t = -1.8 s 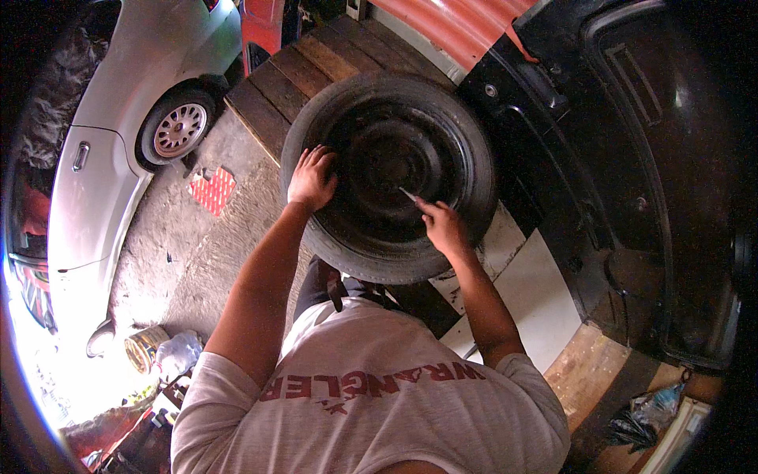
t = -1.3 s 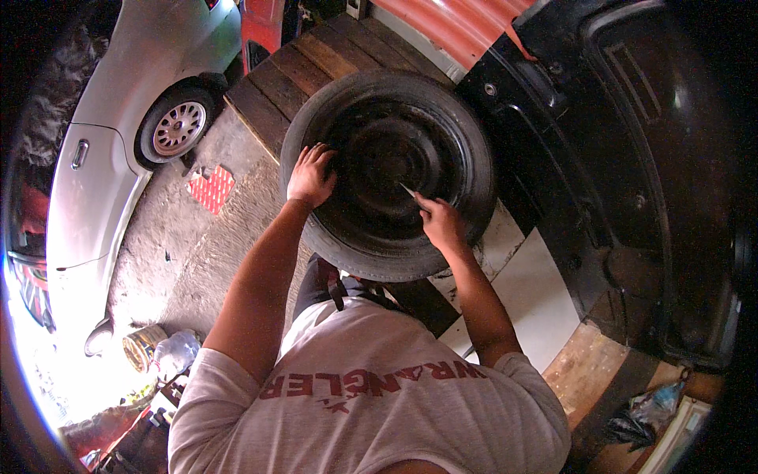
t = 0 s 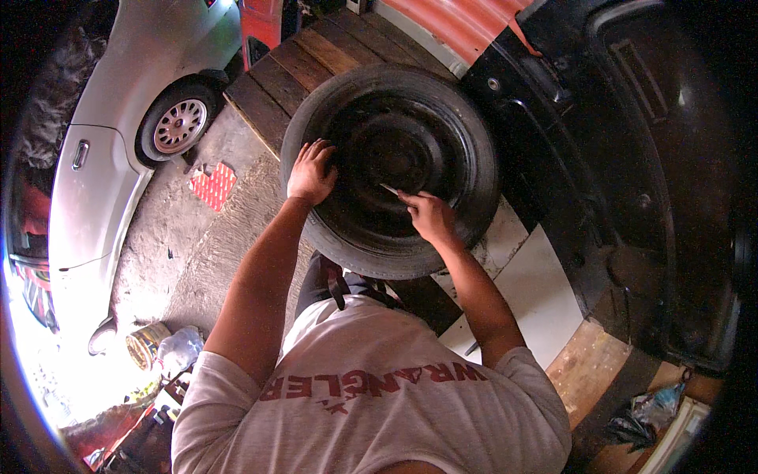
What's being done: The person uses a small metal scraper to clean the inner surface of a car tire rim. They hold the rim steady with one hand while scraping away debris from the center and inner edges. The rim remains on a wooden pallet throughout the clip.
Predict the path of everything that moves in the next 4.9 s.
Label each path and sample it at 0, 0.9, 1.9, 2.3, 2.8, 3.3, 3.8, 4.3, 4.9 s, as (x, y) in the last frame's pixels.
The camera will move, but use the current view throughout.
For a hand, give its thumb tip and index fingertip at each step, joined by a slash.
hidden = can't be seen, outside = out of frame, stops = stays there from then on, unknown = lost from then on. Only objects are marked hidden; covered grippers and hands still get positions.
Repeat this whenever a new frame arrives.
small metal scraper: (397, 192) (420, 191) (429, 192) (408, 198) (388, 194) (398, 198) (425, 192) (421, 196) (409, 198)
right hand: (411, 208)/(400, 192) (423, 209)/(422, 189) (438, 209)/(433, 189) (409, 211)/(410, 193) (394, 212)/(391, 197) (403, 213)/(399, 195) (426, 211)/(426, 192) (422, 213)/(422, 195) (411, 212)/(412, 194)

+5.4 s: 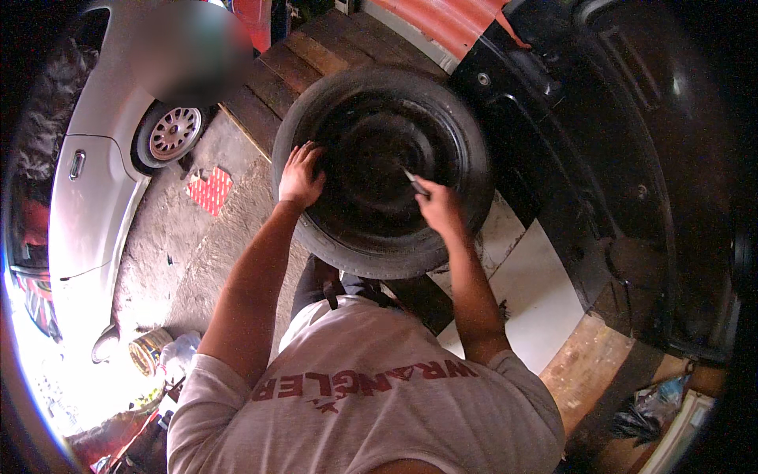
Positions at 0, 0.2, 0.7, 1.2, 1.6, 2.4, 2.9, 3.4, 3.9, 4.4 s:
small metal scraper: (415, 181) (430, 189) (389, 198) (392, 200) (382, 157) (389, 171) (376, 183) (379, 186) (370, 176) (371, 169)
left hand: (320, 171)/(321, 148) (322, 170)/(325, 147) (324, 170)/(326, 145) (314, 162)/(312, 139) (314, 160)/(314, 138) (315, 166)/(313, 143) (316, 164)/(313, 141) (316, 163)/(313, 141) (314, 162)/(313, 142) (308, 160)/(307, 141)
right hand: (416, 195)/(414, 174) (433, 202)/(431, 185) (389, 207)/(385, 190) (400, 215)/(394, 197) (388, 173)/(386, 163) (394, 187)/(390, 169) (384, 199)/(377, 184) (384, 198)/(378, 182) (382, 197)/(374, 183) (376, 188)/(371, 169)

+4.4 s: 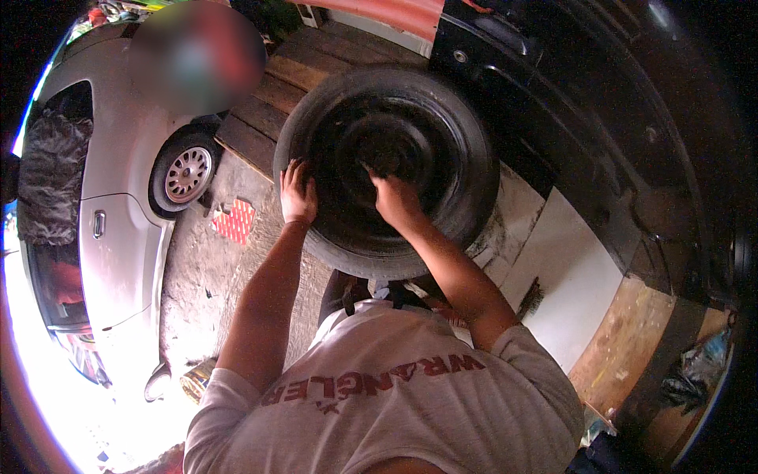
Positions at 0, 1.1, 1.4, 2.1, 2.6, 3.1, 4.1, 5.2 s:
small metal scraper: (372, 174) (391, 154) (389, 180) (410, 149) (413, 156) (429, 166) (410, 160) (428, 172)
left hand: (310, 179)/(305, 161) (326, 160)/(315, 140) (326, 163)/(317, 142) unknown
right hand: (381, 191)/(372, 174) (401, 170)/(393, 155) (402, 197)/(395, 182) (413, 160)/(413, 146) (412, 167)/(414, 152) (427, 177)/(430, 166) (416, 170)/(417, 156) (427, 178)/(429, 163)

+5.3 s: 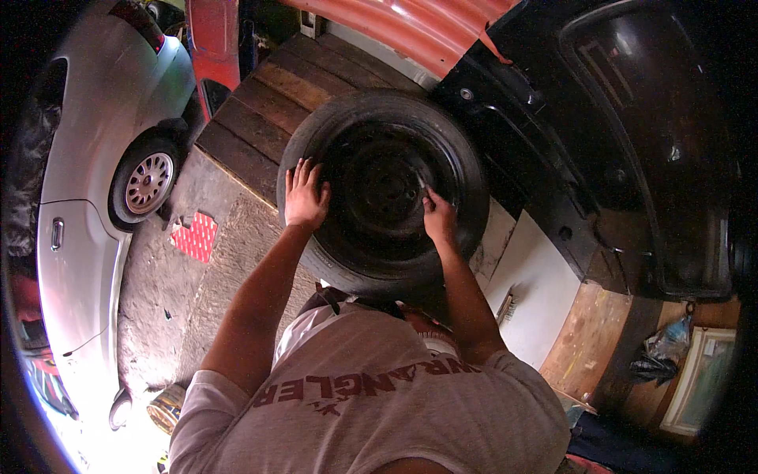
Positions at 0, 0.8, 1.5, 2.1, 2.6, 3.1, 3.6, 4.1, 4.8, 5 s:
small metal scraper: (425, 190) (395, 176) (400, 179) (392, 188) (392, 176) (394, 172) (393, 179) (379, 196) (387, 177) (383, 211)
right hand: (421, 195)/(423, 181) (394, 187)/(397, 174) (400, 190)/(405, 177) (395, 195)/(401, 185) (393, 188)/(397, 176) (393, 182)/(398, 172) (393, 191)/(397, 181) (383, 207)/(385, 197) (390, 188)/(393, 178) (391, 222)/(391, 212)

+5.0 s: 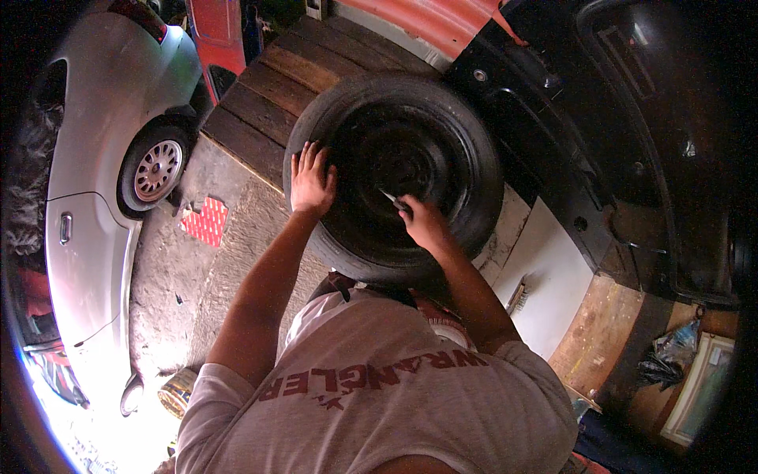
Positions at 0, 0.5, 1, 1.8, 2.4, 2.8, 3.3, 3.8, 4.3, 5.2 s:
small metal scraper: (394, 200) (430, 163) (431, 157) (418, 217) (420, 216) (422, 198) (438, 173) (424, 204) (420, 204) (439, 182)
right hand: (402, 212)/(402, 201) (433, 174)/(439, 163) (436, 169)/(436, 157) (422, 230)/(423, 216) (429, 227)/(429, 213) (425, 215)/(426, 202) (437, 185)/(445, 175) (430, 220)/(431, 205) (426, 225)/(426, 210) (441, 199)/(444, 180)

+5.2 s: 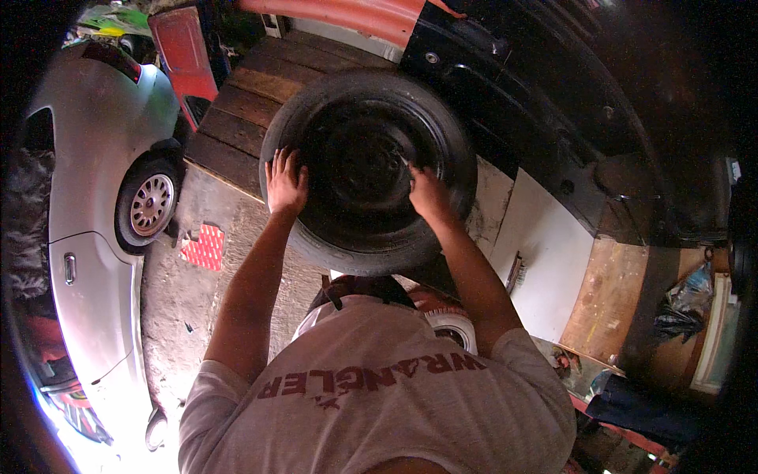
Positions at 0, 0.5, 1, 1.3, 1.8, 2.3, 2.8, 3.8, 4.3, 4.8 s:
small metal scraper: (410, 167) (407, 163) (392, 190) (382, 204) (382, 191) (375, 152) (388, 147) (363, 171) (372, 178) (365, 193)
right hand: (414, 183)/(414, 164) (409, 185)/(404, 168) (410, 207)/(400, 186) (397, 220)/(390, 202) (400, 200)/(389, 181) (381, 168)/(375, 146) (391, 165)/(382, 143) (377, 184)/(362, 166) (384, 191)/(369, 170) (383, 204)/(365, 184)

